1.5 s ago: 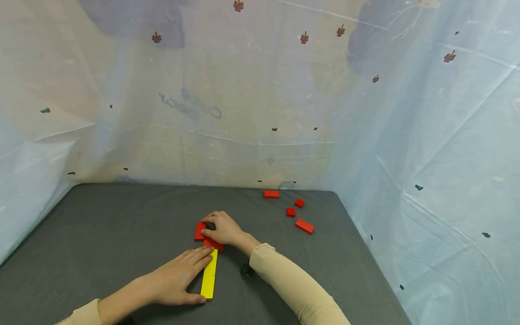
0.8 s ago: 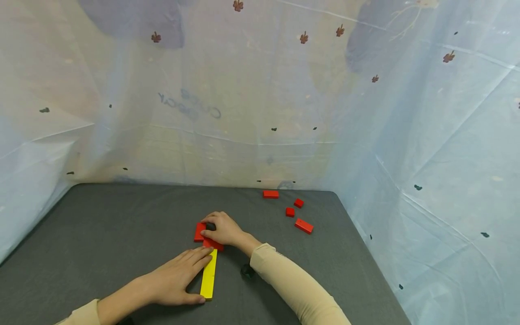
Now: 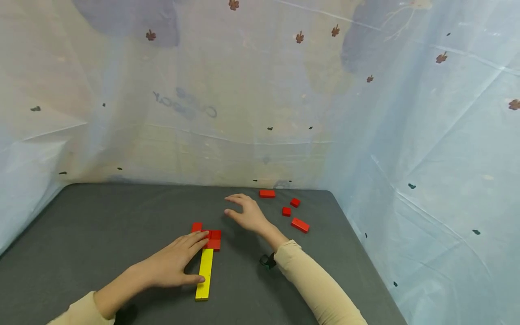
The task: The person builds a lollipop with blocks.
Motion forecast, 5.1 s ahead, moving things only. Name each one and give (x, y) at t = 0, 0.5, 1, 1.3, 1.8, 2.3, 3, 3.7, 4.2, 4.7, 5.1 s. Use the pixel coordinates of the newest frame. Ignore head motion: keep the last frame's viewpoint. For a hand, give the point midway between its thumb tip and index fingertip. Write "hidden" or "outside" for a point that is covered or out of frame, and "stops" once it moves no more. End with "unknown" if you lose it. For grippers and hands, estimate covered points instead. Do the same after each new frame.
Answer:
long red block: (301, 225) (301, 225) (301, 225) (300, 225) (299, 227) (299, 229) (280, 222) (251, 223) (233, 227) (227, 231) (226, 231)
right hand: (221, 206) (271, 206) (296, 220) (296, 225) (294, 226) (295, 229) (275, 223) (247, 224) (228, 228) (221, 232) (219, 233)

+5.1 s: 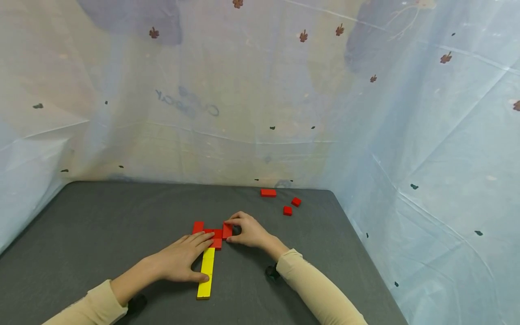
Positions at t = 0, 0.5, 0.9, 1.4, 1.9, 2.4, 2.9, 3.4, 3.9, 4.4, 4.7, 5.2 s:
small square red block: (288, 210) (288, 210) (288, 210) (288, 210) (288, 210) (287, 210) (287, 210) (285, 211) (272, 206) (251, 205) (237, 208) (220, 215)
right hand: (221, 232) (221, 232) (222, 232) (243, 217) (277, 206) (285, 208) (285, 211) (283, 211) (270, 207) (249, 206) (235, 209) (217, 216)

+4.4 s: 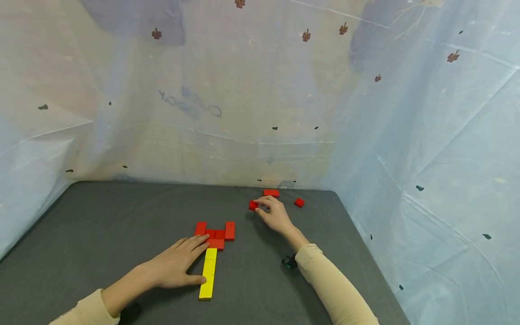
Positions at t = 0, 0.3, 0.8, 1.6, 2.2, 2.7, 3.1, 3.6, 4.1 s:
small square red block: (253, 206) (239, 208) (222, 215) (210, 225) stops
right hand: (251, 206) (237, 210) (219, 216) (208, 225) (208, 226) (209, 225) (228, 211) (273, 198) (294, 198)

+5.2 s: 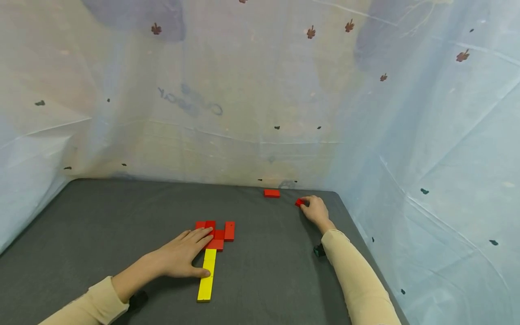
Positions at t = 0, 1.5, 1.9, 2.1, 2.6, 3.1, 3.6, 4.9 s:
small square red block: (301, 203) (253, 207) (236, 214) (230, 217) (220, 224) stops
right hand: (298, 203) (251, 208) (233, 216) (227, 218) (217, 224) (216, 226) (217, 227) (221, 225)

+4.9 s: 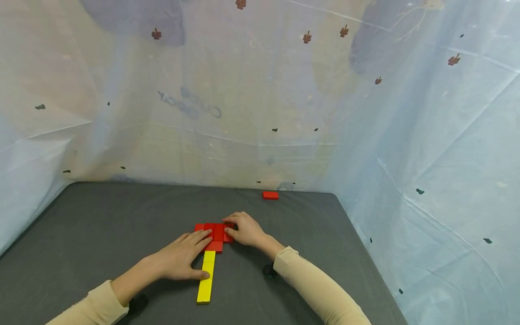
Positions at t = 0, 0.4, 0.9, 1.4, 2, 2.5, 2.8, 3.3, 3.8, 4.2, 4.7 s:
long red block: (271, 195) (271, 195) (271, 195) (270, 194) (270, 195) (268, 198) (264, 198) (246, 199) (225, 209) (218, 215) (216, 219)
right hand: (220, 226) (231, 209) (255, 193) (266, 191) (267, 196) (265, 199) (260, 198) (242, 201) (222, 210) (215, 216) (213, 220)

